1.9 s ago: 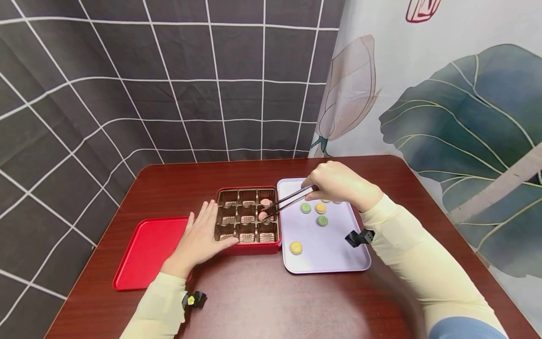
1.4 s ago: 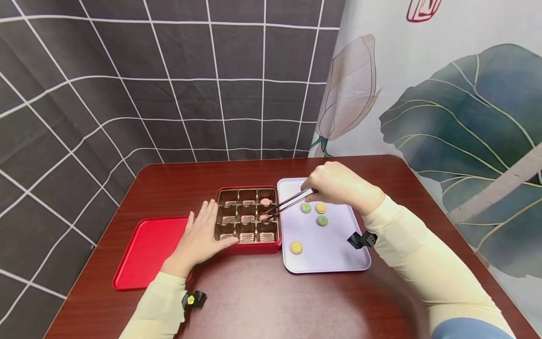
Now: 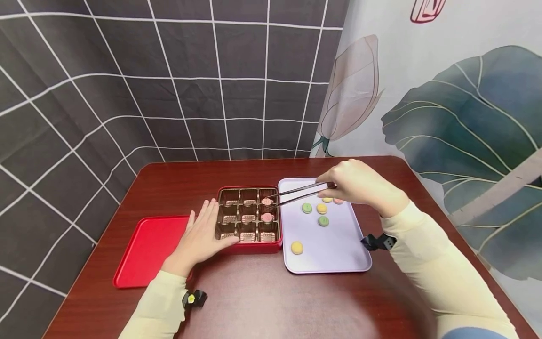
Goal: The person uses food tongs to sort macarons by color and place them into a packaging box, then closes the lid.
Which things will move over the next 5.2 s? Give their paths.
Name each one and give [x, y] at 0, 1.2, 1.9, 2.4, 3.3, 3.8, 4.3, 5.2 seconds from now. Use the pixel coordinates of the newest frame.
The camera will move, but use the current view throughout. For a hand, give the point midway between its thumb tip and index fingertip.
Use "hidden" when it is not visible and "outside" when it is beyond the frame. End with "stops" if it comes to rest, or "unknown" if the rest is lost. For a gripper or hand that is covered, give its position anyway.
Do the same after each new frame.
metal food tongs: [298, 193] [376, 200] [377, 202] [377, 205] [378, 204] [368, 202] [345, 206] [313, 221]
pink macaron: [338, 201] [338, 201] [338, 201] [338, 199] [338, 197] [324, 196] [299, 204] [270, 228]
right hand: [325, 194] [403, 207] [402, 210] [400, 211] [402, 211] [393, 209] [371, 213] [336, 224]

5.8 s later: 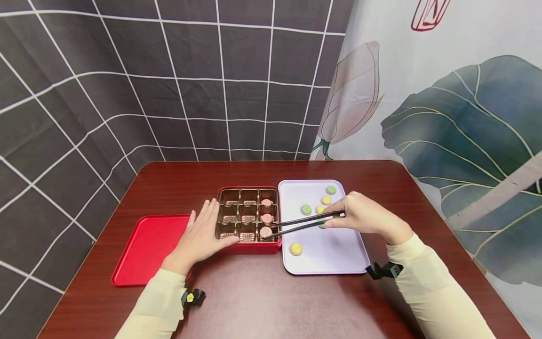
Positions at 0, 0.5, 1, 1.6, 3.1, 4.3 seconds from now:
metal food tongs: [307, 222] [301, 220] [298, 220] [295, 220] [351, 200] [366, 208]
right hand: [328, 224] [323, 222] [319, 222] [317, 221] [375, 208] [391, 218]

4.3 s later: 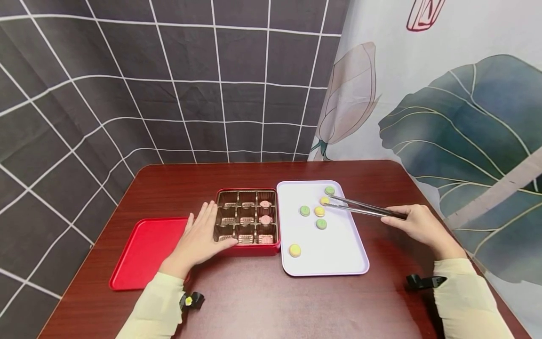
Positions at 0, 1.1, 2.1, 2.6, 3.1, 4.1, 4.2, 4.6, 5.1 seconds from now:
metal food tongs: [364, 208] [362, 210] [360, 207] [346, 201] [328, 197] [294, 194] [291, 194] [283, 195] [279, 193]
yellow macaron: [324, 201] [324, 201] [322, 198] [307, 194] [289, 191] [255, 194] [252, 195] [247, 197] [245, 198]
right hand: [389, 218] [383, 218] [382, 215] [367, 210] [349, 203] [316, 197] [312, 197] [303, 196] [298, 194]

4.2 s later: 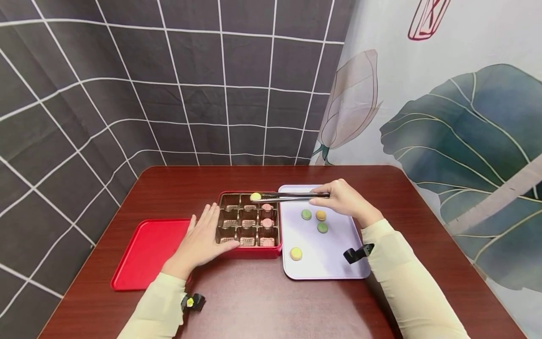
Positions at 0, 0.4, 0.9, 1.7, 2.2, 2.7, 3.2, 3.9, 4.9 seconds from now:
metal food tongs: [293, 197] [286, 197] [281, 196] [275, 194] [274, 195] [274, 195] [287, 192] [328, 197] [364, 211]
yellow macaron: [255, 197] [249, 199] [247, 201] [247, 202] [247, 204] stops
right hand: [314, 200] [305, 199] [300, 197] [294, 195] [293, 194] [293, 195] [308, 193] [350, 204] [387, 219]

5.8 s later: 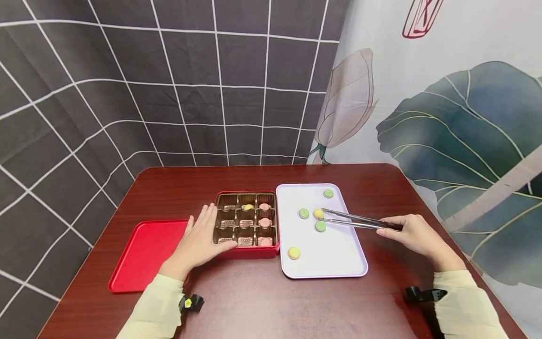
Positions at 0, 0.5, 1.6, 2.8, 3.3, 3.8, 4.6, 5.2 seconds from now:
metal food tongs: [362, 221] [360, 222] [358, 222] [343, 209] [327, 205] [308, 208] [286, 213] [281, 212]
yellow macaron: [318, 214] [318, 214] [318, 213] [302, 203] [285, 201] [268, 207] [248, 215] [244, 217]
right hand: [383, 230] [381, 231] [377, 231] [365, 219] [349, 213] [331, 215] [308, 216] [301, 215]

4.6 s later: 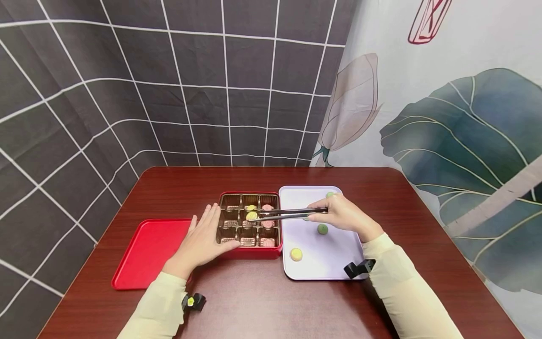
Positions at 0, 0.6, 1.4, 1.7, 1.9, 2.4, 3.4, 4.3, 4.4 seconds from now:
metal food tongs: [290, 214] [284, 213] [280, 211] [279, 211] [279, 211] [286, 210] [335, 220] [344, 236] [344, 239]
right hand: [311, 218] [304, 216] [301, 214] [301, 214] [301, 214] [310, 214] [360, 226] [370, 241] [370, 243]

